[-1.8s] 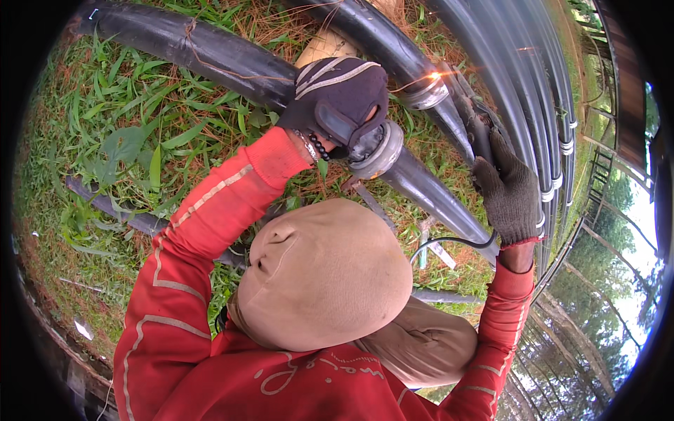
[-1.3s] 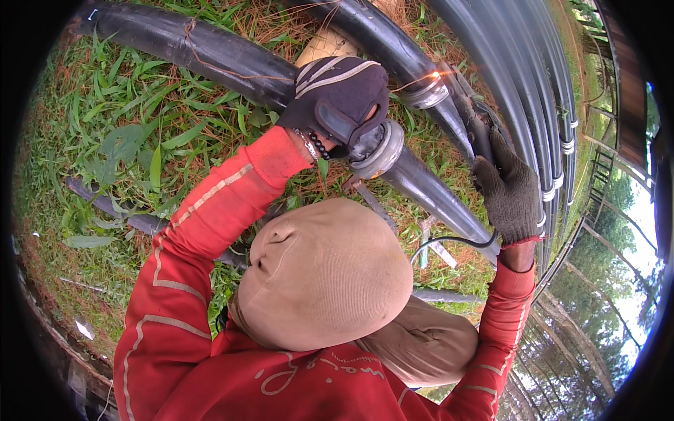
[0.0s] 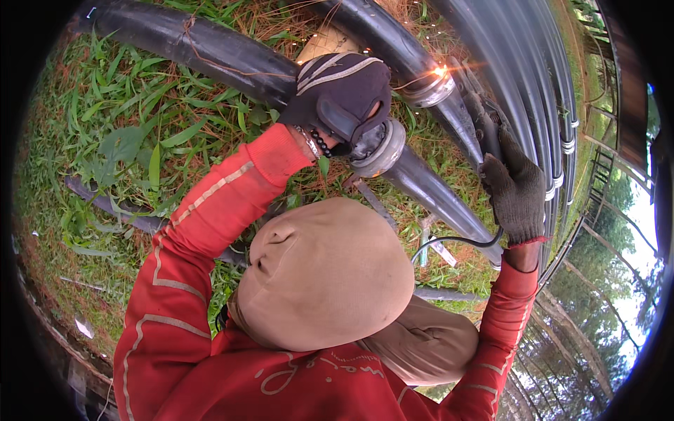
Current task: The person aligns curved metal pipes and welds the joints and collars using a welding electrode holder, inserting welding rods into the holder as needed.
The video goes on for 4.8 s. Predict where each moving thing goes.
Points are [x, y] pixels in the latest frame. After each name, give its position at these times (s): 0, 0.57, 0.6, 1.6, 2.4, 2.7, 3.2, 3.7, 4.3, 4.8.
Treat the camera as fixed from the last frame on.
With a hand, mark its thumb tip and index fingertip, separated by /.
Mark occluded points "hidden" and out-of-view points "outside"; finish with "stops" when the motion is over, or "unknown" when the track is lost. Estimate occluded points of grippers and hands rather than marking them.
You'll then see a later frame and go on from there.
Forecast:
welding electrode holder: [483, 122] [479, 120] [479, 121] [476, 124] [482, 118] [482, 119] [482, 119] [481, 120] [526, 173] [495, 219]
thin bent copper-coloured filler wire: [406, 84] [406, 85] [406, 86] [406, 88] [404, 85] [405, 84] [403, 86] [402, 88] [389, 67] [424, 60]
left hand: [378, 102]/[384, 74] [381, 99]/[385, 73] [380, 100]/[384, 74] [384, 95]/[376, 84] [373, 105]/[377, 75] [373, 105]/[376, 77] [373, 104]/[374, 78] [370, 107]/[373, 78] [363, 82]/[361, 64] [406, 64]/[388, 48]
right hand: [489, 158]/[498, 132] [485, 164]/[495, 139] [485, 164]/[495, 139] [480, 160]/[488, 135] [489, 160]/[498, 134] [489, 160]/[499, 134] [489, 161]/[500, 136] [488, 163]/[498, 136] [518, 219]/[532, 192] [471, 252]/[497, 229]

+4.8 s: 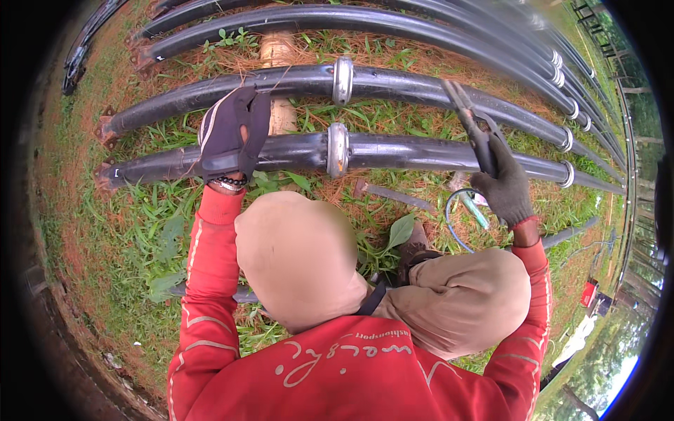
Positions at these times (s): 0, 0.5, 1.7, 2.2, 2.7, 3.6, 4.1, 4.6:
welding electrode holder: [474, 128] [408, 97] [376, 128] [351, 130] [415, 126] [501, 238] [513, 236] [513, 236]
thin bent copper-coloured filler wire: [276, 84] [229, 102] [234, 133] [249, 123] [241, 117] outside [430, 41] [422, 45]
red and white electrode box: [476, 198] [476, 198] [476, 198] [476, 198] [476, 198] [476, 198] [476, 198] [518, 208]
left hand: [264, 98]/[257, 97] [238, 136]/[231, 136] [229, 150]/[223, 149] [242, 144]/[238, 143] [247, 141]/[242, 140] outside [396, 58]/[384, 45] [380, 62]/[368, 54]
right hand: [477, 175]/[486, 136] [406, 121]/[410, 88] [393, 148]/[401, 141] [388, 154]/[386, 138] [442, 159]/[435, 129] [477, 239]/[473, 238] [468, 197]/[468, 192] [465, 188]/[465, 192]

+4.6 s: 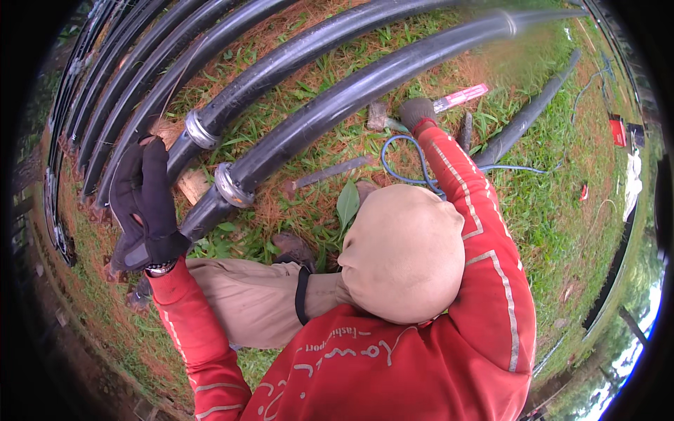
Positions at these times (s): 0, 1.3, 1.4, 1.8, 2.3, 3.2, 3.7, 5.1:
welding electrode holder: [464, 137] [464, 137] [464, 137] [464, 137] [464, 137] [473, 129] [486, 106] [376, 110]
thin bent copper-coloured filler wire: [177, 86] [185, 89] [188, 87] [202, 77] [231, 77] [189, 77] [184, 80] [188, 96]
straight grey welding electrode: hidden hidden hidden hidden [291, 100] [237, 100] [241, 102] [254, 131]
left hand: [154, 146]/[154, 139] [162, 146]/[161, 137] [166, 144]/[165, 135] [182, 139]/[182, 132] [243, 137]/[247, 132] [196, 131]/[203, 132] [194, 135]/[198, 137] [194, 171]/[170, 141]
right hand: [404, 112]/[409, 114] [422, 119]/[420, 112] [418, 132]/[414, 127] [348, 164]/[333, 144] [340, 71]/[322, 57] [460, 136]/[459, 129] [469, 130]/[486, 130] [389, 135]/[387, 62]

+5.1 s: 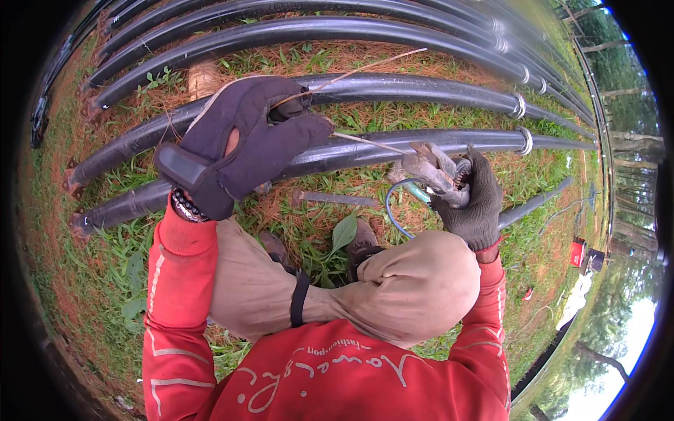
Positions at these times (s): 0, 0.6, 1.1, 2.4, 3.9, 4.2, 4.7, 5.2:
welding electrode holder: [437, 175] [454, 171] [497, 137] [427, 92] [398, 110] [399, 109] [394, 111] [399, 109]
thin bent copper-coloured filler wire: [345, 75] [348, 76] [153, 115] [217, 124] [222, 126] stops
straight grey welding electrode: [360, 140] [370, 138] hidden [273, 71] [257, 93] stops
left hand: [298, 138]/[292, 95] [295, 123]/[291, 85] [138, 145]/[133, 130] [218, 150]/[218, 142] [223, 150]/[218, 136] stops
right hand: [435, 196]/[464, 148] [438, 203]/[464, 145] [469, 192]/[496, 137] [416, 192]/[406, 118] [389, 197]/[339, 140] [388, 196]/[354, 139] [382, 193]/[349, 136] [384, 192]/[362, 136]

